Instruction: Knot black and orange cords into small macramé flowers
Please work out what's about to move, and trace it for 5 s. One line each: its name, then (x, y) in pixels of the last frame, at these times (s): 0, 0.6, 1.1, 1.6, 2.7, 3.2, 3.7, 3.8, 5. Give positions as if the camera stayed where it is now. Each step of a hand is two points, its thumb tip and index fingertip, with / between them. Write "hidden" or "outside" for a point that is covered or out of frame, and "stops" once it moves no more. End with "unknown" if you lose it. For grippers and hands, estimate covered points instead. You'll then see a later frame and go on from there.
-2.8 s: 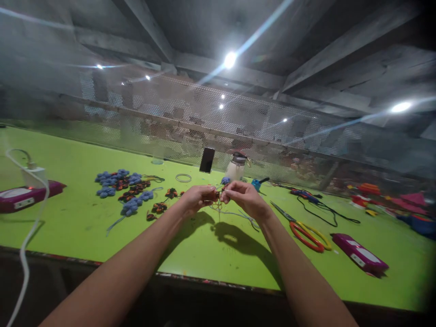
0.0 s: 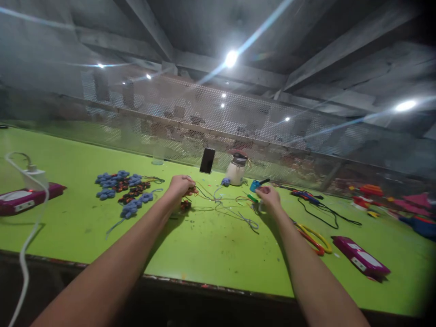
black and orange knotted cord piece: (193, 189) (195, 164) (199, 180) (205, 185) (210, 190) (207, 193) (207, 197) (206, 196) (214, 200)
left hand: (198, 183)/(196, 183) (200, 160)/(196, 158) (203, 179)/(200, 178) (207, 185)/(204, 183) (212, 194)/(211, 189) (213, 196)/(210, 191) (211, 199)/(211, 195) (210, 198)/(210, 194) (214, 198)/(214, 193)
right hand: (262, 183)/(264, 181) (218, 208)/(213, 205) (243, 195)/(244, 201) unknown

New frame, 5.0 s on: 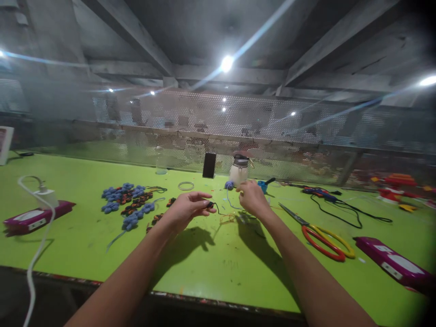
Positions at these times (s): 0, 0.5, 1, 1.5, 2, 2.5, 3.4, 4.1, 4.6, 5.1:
black and orange knotted cord piece: (211, 205) (211, 204) (209, 205) (206, 200) (209, 201) (209, 204) (204, 196) (208, 196) (209, 194) (208, 201)
left hand: (210, 204)/(211, 198) (212, 202)/(211, 196) (211, 203)/(210, 200) (207, 198)/(203, 195) (211, 204)/(212, 194) (212, 205)/(209, 203) (207, 195)/(202, 194) (204, 199)/(209, 201) (204, 200)/(208, 199) (207, 199)/(209, 195)
right hand: (237, 193)/(230, 195) (213, 207)/(212, 209) (213, 205)/(213, 207) (215, 202)/(212, 201) (211, 205)/(214, 204) (210, 208)/(215, 208) (208, 211)/(199, 210) (211, 200)/(210, 196) (213, 198)/(212, 196) (212, 202)/(213, 202)

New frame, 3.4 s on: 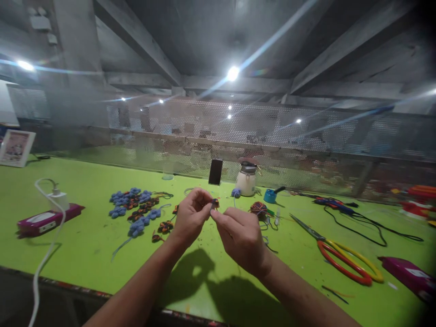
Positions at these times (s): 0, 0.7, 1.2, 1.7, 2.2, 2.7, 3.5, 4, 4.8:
black and orange knotted cord piece: (215, 204) (219, 205) (220, 203) (218, 210) (221, 212) (220, 208) (221, 216) (216, 206) (220, 210)
left hand: (217, 204)/(213, 202) (215, 208)/(220, 210) (215, 209)/(219, 208) (218, 208)/(220, 203) (220, 212)/(221, 215) (217, 207)/(218, 208) (221, 212)/(222, 219) (214, 202)/(213, 209) (219, 208)/(219, 214)
right hand: (218, 221)/(209, 219) (222, 209)/(221, 205) (224, 207)/(223, 205) (223, 212)/(223, 212) (226, 214)/(226, 214) (227, 212)/(224, 211) (224, 215)/(224, 215) (217, 215)/(217, 221) (225, 210)/(227, 213)

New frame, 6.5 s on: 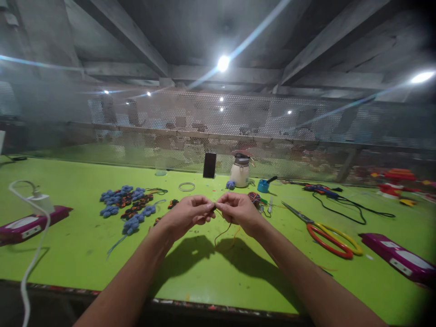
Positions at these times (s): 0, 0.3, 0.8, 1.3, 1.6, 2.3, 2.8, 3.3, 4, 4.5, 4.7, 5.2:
left hand: (215, 207)/(214, 209) (215, 206)/(214, 208) (216, 206)/(213, 209) (215, 207)/(213, 209) (206, 192)/(213, 203) (214, 199)/(214, 206) (219, 202)/(216, 210) (213, 201)/(213, 205) (219, 205)/(215, 211) (216, 204)/(210, 212) (214, 204)/(207, 212) (208, 202)/(206, 201)
right hand: (215, 204)/(218, 208) (216, 203)/(217, 206) (216, 207)/(215, 210) (219, 206)/(218, 207) (219, 206)/(219, 209) (218, 202)/(219, 207) (217, 202)/(218, 208) (215, 200)/(216, 208) (217, 209)/(216, 212) (228, 219)/(225, 214) (245, 217)/(244, 214) (310, 229)/(311, 226)

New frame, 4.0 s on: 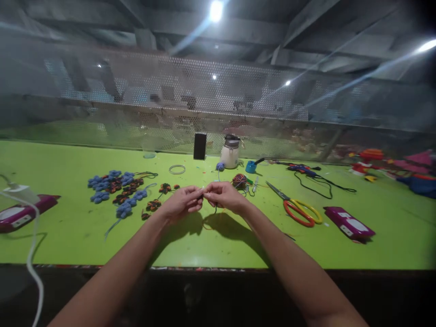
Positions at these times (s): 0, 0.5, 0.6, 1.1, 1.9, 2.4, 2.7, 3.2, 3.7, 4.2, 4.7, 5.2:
black and orange knotted cord piece: (204, 193) (201, 194) (198, 193) (195, 189) (182, 180) (180, 177) (178, 177) (175, 176) (174, 176) (188, 184) (203, 201) (206, 201)
scissors with orange and yellow handles: (290, 203) (290, 203) (290, 203) (292, 203) (234, 242) (198, 237) (197, 227) (195, 224) (205, 218) (280, 192) (284, 202) (284, 202)
left hand: (206, 191)/(202, 196) (203, 190)/(198, 197) (202, 190)/(195, 196) (196, 188)/(194, 186) (185, 179)/(184, 184) (181, 175)/(181, 180) (180, 175)/(179, 180) (176, 174)/(175, 180) (175, 173)/(174, 179) (190, 181)/(191, 184) (205, 195)/(201, 200) (204, 202)/(206, 203)
right hand: (204, 195)/(203, 196) (215, 201)/(213, 196) (231, 198)/(230, 195) (285, 204)/(287, 202) (238, 236)/(224, 252) (206, 215)/(184, 238) (203, 209)/(184, 230) (204, 206)/(184, 228) (198, 206)/(197, 224) (274, 193)/(279, 191) (207, 200)/(206, 196) (209, 201)/(210, 199)

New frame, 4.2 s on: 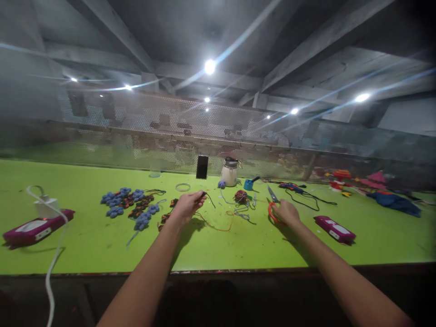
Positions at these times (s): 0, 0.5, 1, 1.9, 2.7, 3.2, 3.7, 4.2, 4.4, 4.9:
black and orange knotted cord piece: (204, 194) (216, 210) (221, 208) (222, 205) (222, 206) (219, 204) (225, 209) (226, 212) (223, 215) (218, 221)
scissors with orange and yellow handles: (276, 203) (281, 212) stops
left hand: (206, 192)/(205, 195) (220, 203)/(215, 208) (221, 207)/(221, 209) (220, 202)/(221, 205) (221, 204)/(221, 206) (220, 203)/(218, 206) (224, 204)/(222, 212) (230, 212)/(224, 215) (219, 201)/(216, 208) (167, 197)/(166, 197)
right hand: (272, 204)/(275, 203) (220, 208)/(217, 206) (222, 208)/(222, 207) (225, 206)/(225, 206) (225, 205)/(223, 206) (223, 207)/(223, 208) (225, 209)/(226, 211) (227, 212)/(229, 213) (226, 214)/(228, 214) (221, 220)/(223, 221)

